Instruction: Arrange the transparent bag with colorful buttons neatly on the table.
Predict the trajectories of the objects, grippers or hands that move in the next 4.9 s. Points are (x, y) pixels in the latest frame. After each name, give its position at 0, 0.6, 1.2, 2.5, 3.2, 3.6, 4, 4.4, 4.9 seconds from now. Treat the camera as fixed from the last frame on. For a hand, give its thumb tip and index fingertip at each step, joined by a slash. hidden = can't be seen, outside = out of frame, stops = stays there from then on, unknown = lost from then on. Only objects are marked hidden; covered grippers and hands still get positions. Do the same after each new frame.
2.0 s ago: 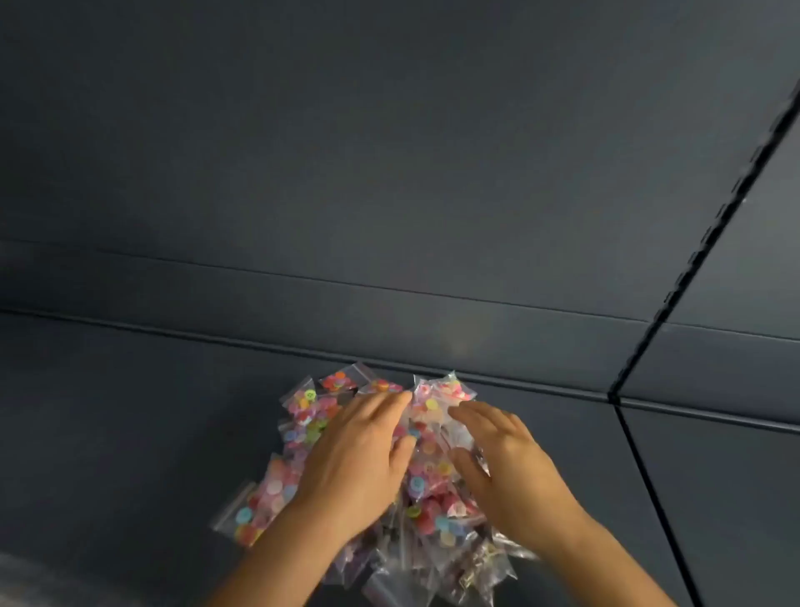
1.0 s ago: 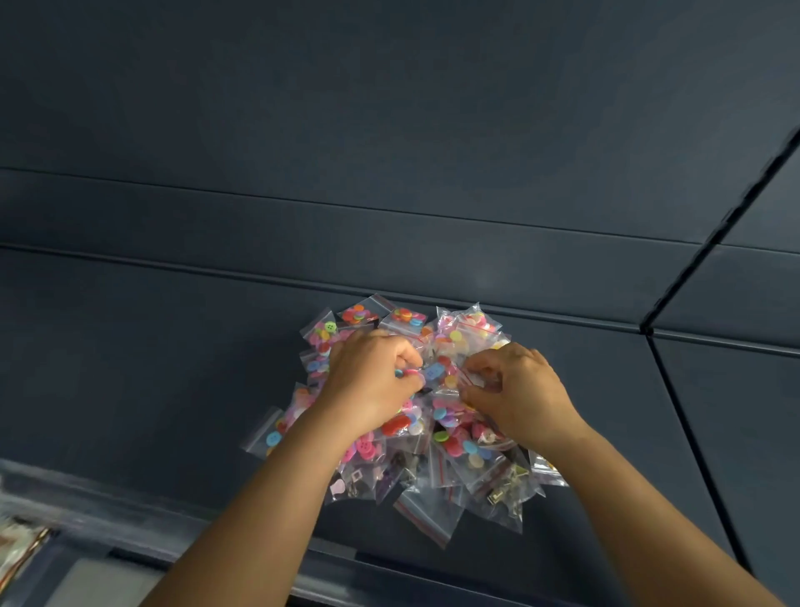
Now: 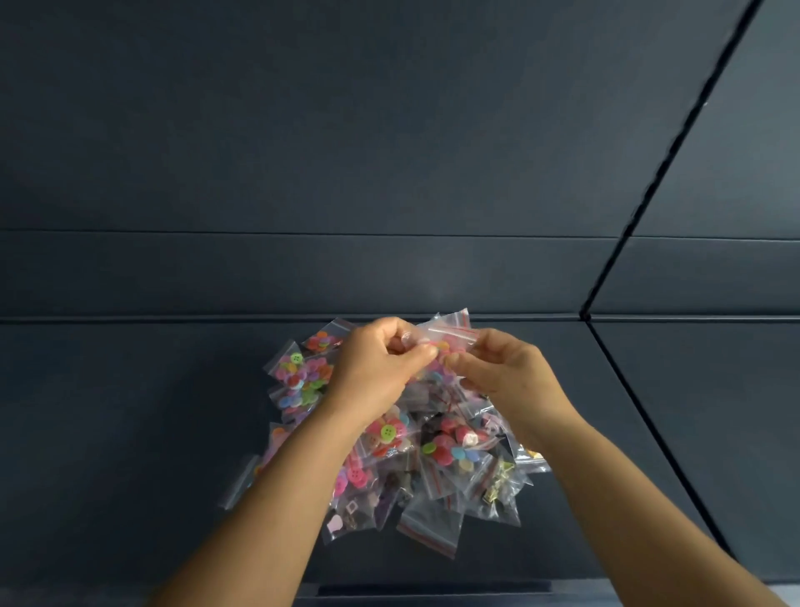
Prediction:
clear bag of red, orange and blue buttons: (422, 347) (487, 323) (649, 313) (645, 338) stops
clear bag of pastel buttons: (451, 344) (526, 330) (676, 339) (682, 337) stops
left hand: (432, 347)/(425, 351) (477, 319)/(485, 322) (629, 337)/(638, 345) (682, 359)/(661, 321) (683, 355)/(666, 308) (576, 388)/(549, 336) (465, 402)/(436, 354) (421, 405)/(400, 365) (419, 395)/(392, 349)
right hand: (444, 356)/(447, 352) (541, 324)/(529, 324) (678, 327)/(686, 330) (696, 363)/(678, 326) (692, 359)/(675, 317) (586, 387)/(563, 338) (506, 406)/(486, 366) (459, 389)/(444, 362) (432, 371)/(431, 373)

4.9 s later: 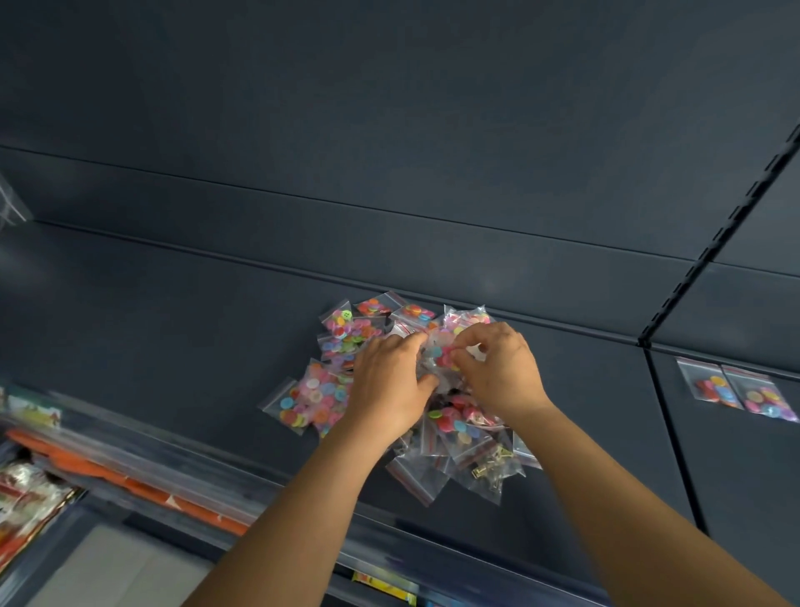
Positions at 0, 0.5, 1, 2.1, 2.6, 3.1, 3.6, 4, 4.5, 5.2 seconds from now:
clear bag of pink and blue buttons: (441, 352) (442, 355) (437, 396) (592, 401) outside outside outside outside outside outside
clear bag of green and pink buttons: hidden (455, 428) (464, 427) (639, 414) outside outside outside outside outside outside
left hand: (438, 367)/(424, 322) (423, 350)/(424, 353) (418, 374)/(421, 380) (592, 374)/(594, 379) outside outside outside outside outside (516, 403)/(503, 350)
right hand: (455, 350)/(454, 351) (453, 378)/(460, 369) (464, 431)/(450, 414) (670, 392)/(659, 393) outside outside outside outside outside (551, 409)/(543, 365)

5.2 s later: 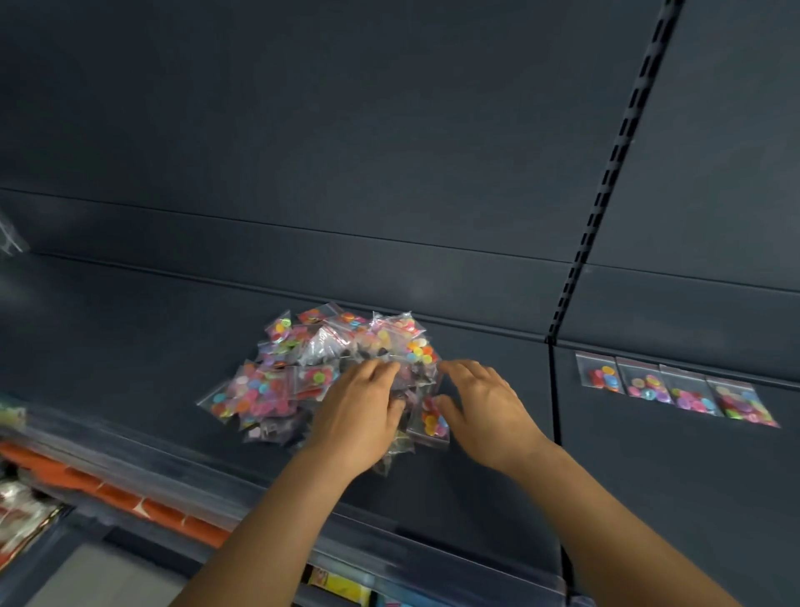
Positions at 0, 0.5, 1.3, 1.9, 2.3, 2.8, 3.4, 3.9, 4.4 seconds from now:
clear bag of yellow and orange buttons: (420, 352) (420, 352) (397, 326) (371, 331) (367, 334) (414, 327) (566, 383) (628, 428) (610, 440)
clear bag of orange and mixed buttons: hidden hidden hidden (404, 337) (395, 343) (454, 329) (608, 397) (675, 428) (665, 440)
left hand: (405, 388)/(400, 344) (388, 338)/(399, 307) (396, 329)/(396, 322) (360, 328)/(359, 328) (357, 334)/(357, 330) (408, 320)/(408, 319) (558, 385)/(566, 372) (626, 408)/(626, 414) (590, 415)/(582, 392)
right hand: (435, 393)/(437, 357) (430, 348)/(427, 348) (403, 320)/(396, 319) (403, 327)/(403, 309) (394, 325)/(387, 332) (471, 307)/(460, 308) (619, 372)/(604, 383) (664, 418)/(663, 415) (675, 426)/(667, 389)

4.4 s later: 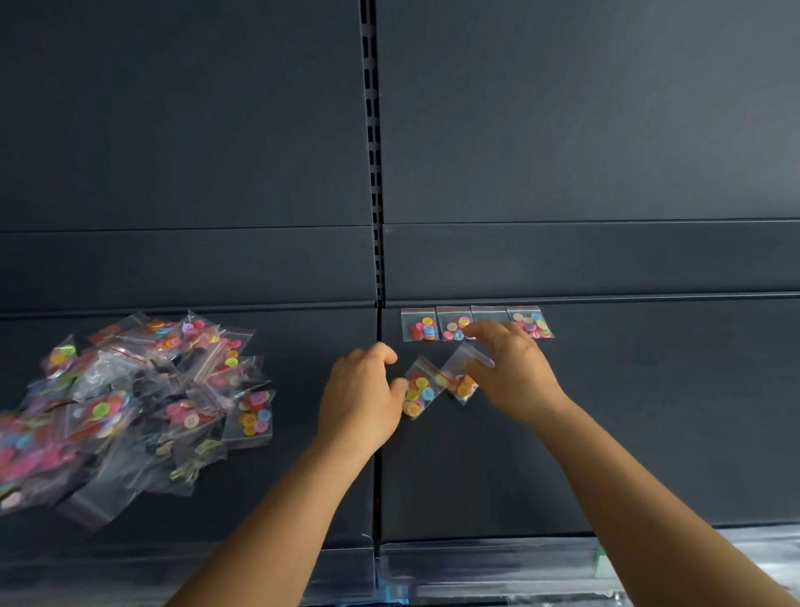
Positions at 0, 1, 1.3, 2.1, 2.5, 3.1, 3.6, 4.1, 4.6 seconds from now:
clear bag of yellow and orange buttons: (420, 388) (430, 368) stops
clear bag of purple and orange buttons: (251, 417) (251, 417) (251, 417) (251, 417) (251, 417) (233, 398) (114, 404) (0, 415) (9, 419)
clear bag of red, pink and green buttons: hidden hidden hidden hidden hidden (88, 411) (88, 411) (88, 411) (73, 377)
left hand: (400, 370)/(394, 349) (437, 367)/(432, 338) (441, 363)/(436, 339) (297, 386)/(287, 333) (237, 419)/(244, 381) (216, 410)/(203, 370) (94, 405)/(100, 400) outside outside/(0, 400)
right hand: (469, 360)/(463, 328) (467, 364)/(458, 372) (468, 360)/(459, 367) (311, 386)/(310, 343) (246, 416)/(276, 375) (238, 401)/(224, 389) (107, 398)/(119, 401) (82, 392)/(78, 381) (79, 392)/(99, 384)

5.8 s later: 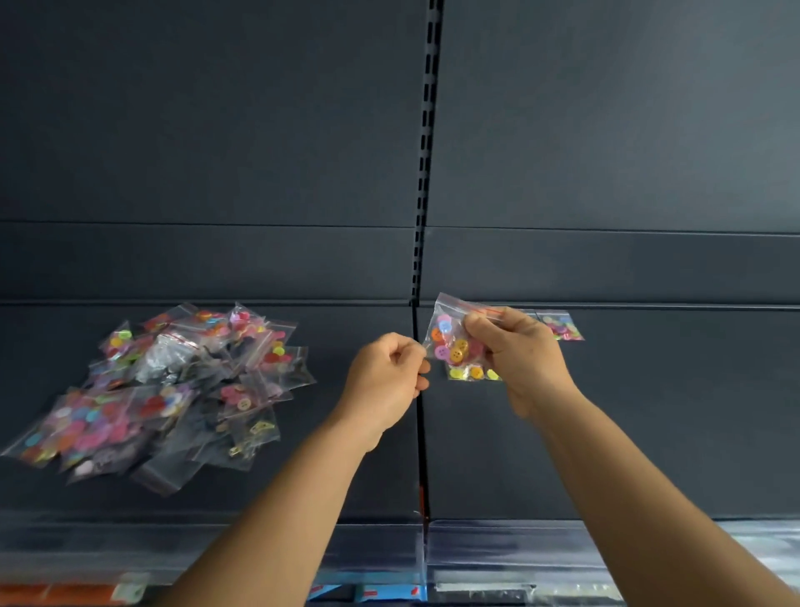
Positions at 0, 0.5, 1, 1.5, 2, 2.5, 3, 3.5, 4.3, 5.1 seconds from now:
clear bag of purple and orange buttons: (450, 333) (494, 351) (545, 373) (539, 362) (536, 358) (540, 360) stops
clear bag of red, pink and green buttons: (475, 335) (530, 353) (581, 375) (574, 365) (571, 363) (583, 363) stops
clear bag of mostly pink buttons: hidden hidden hidden hidden hidden hidden (82, 426) (73, 426) (61, 426) (39, 411)
clear bag of red, blue and white buttons: hidden hidden hidden hidden hidden hidden (159, 402) (159, 402) (140, 412) (123, 384)
left hand: (415, 344)/(427, 352) (483, 350)/(488, 353) (543, 358)/(531, 331) (545, 381)/(557, 346) (552, 380)/(557, 347) (500, 376)/(489, 326) (278, 395)/(269, 343) (139, 402)/(136, 356) (119, 420)/(74, 386) (98, 391)/(87, 392)
right hand: (464, 318)/(461, 325) (540, 330)/(527, 339) (596, 353)/(590, 335) (579, 363)/(572, 364) (583, 357)/(577, 369) (509, 367)/(505, 334) (291, 387)/(293, 347) (198, 387)/(191, 367) (134, 409)/(153, 385) (148, 388)/(149, 384)

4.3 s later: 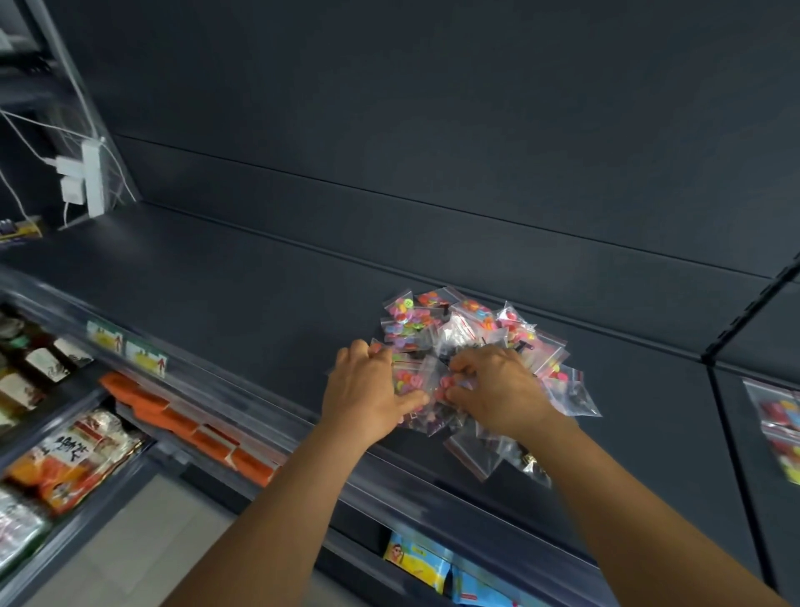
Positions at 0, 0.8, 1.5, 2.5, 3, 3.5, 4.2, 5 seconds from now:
clear bag of mostly pink buttons: (408, 379) (429, 366) (766, 493) outside outside outside stops
clear bag of red, blue and white buttons: (448, 386) (475, 361) outside outside outside outside stops
clear bag of multicolored buttons: hidden hidden (390, 374) (390, 374) (390, 374) (390, 374) (394, 371) (415, 364)
clear bag of multicolored buttons: hidden hidden (377, 382) (377, 382) (377, 382) (377, 382) (382, 391) (383, 366)
left hand: (429, 386)/(388, 340) (435, 358)/(426, 356) (732, 450)/(748, 460) outside outside (616, 440)/(603, 375) (391, 395)/(380, 339) (385, 370)/(381, 337)
right hand: (444, 381)/(451, 362) (477, 370)/(476, 367) outside outside outside (619, 439)/(617, 386) (403, 387)/(407, 369) (433, 351)/(431, 360)

